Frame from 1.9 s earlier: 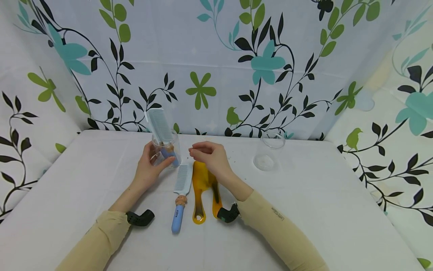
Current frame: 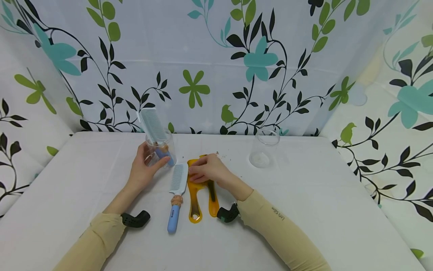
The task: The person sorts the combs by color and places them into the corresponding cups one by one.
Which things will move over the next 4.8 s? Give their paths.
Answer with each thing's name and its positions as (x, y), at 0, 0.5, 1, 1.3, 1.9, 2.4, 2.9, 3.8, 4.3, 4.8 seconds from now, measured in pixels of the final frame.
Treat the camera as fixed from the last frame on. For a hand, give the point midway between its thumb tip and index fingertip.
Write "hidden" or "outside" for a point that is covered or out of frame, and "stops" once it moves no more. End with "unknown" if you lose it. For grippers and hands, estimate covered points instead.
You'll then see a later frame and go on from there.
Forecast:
light blue comb with bear handle: (177, 196) (176, 196) (176, 196) (175, 196) (176, 195) (176, 193) (177, 192) (179, 189) (180, 185) (180, 181)
right hand: (186, 169) (184, 169) (181, 170) (180, 171) (179, 172) (180, 169) (182, 166) (184, 161) (186, 157) (188, 153)

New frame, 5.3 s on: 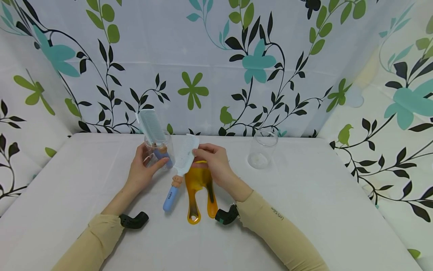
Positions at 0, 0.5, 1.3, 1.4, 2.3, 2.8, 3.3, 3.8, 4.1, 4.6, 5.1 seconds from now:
light blue comb with bear handle: (180, 174) (181, 167) (181, 139) (180, 136) (179, 120) (171, 124) (161, 135) (158, 136) (161, 140) stops
right hand: (191, 149) (195, 143) (197, 119) (196, 115) (196, 103) (184, 106) (167, 115) (160, 121) (157, 129) (175, 141) (198, 147)

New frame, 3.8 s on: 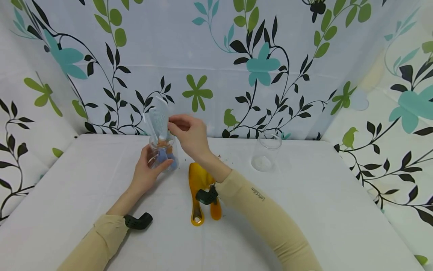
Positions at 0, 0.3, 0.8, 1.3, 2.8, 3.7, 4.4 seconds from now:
left hand: (159, 151) (159, 151) (159, 152) (159, 151) (160, 151) (160, 151) (155, 164)
right hand: (165, 123) (162, 131) (180, 143) (202, 148) (270, 136) (261, 149) (259, 152)

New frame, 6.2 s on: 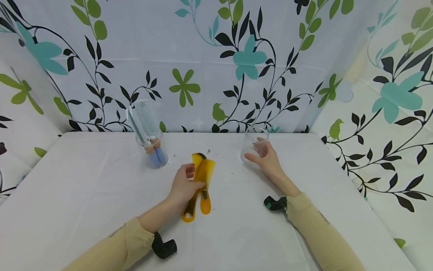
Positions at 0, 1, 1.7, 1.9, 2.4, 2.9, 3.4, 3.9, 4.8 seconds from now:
amber comb with hole in handle: (196, 188) (197, 181) (201, 177) (206, 173) (222, 159) (227, 150) (234, 136) (237, 121) (236, 116)
left hand: (196, 174) (204, 173) (206, 165) (208, 159) (217, 143) (220, 135) (224, 123) (224, 113) (225, 111)

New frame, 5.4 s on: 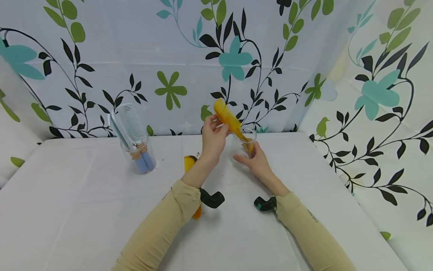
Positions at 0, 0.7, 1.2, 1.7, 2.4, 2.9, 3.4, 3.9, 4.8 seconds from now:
left hand: (221, 119) (217, 126) (209, 135) (205, 140) (196, 151) (189, 160) (191, 167) (190, 166) (186, 165)

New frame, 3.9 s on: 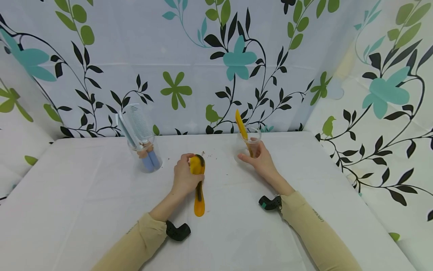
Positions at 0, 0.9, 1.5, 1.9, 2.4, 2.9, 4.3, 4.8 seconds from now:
amber comb with dark stripe and solid handle: (200, 184) (197, 186) (195, 184) (195, 182) (196, 179) (199, 175) (218, 167) (225, 156)
left hand: (195, 165) (191, 164) (194, 164) (194, 163) (198, 163) (201, 159) (213, 148) (216, 138)

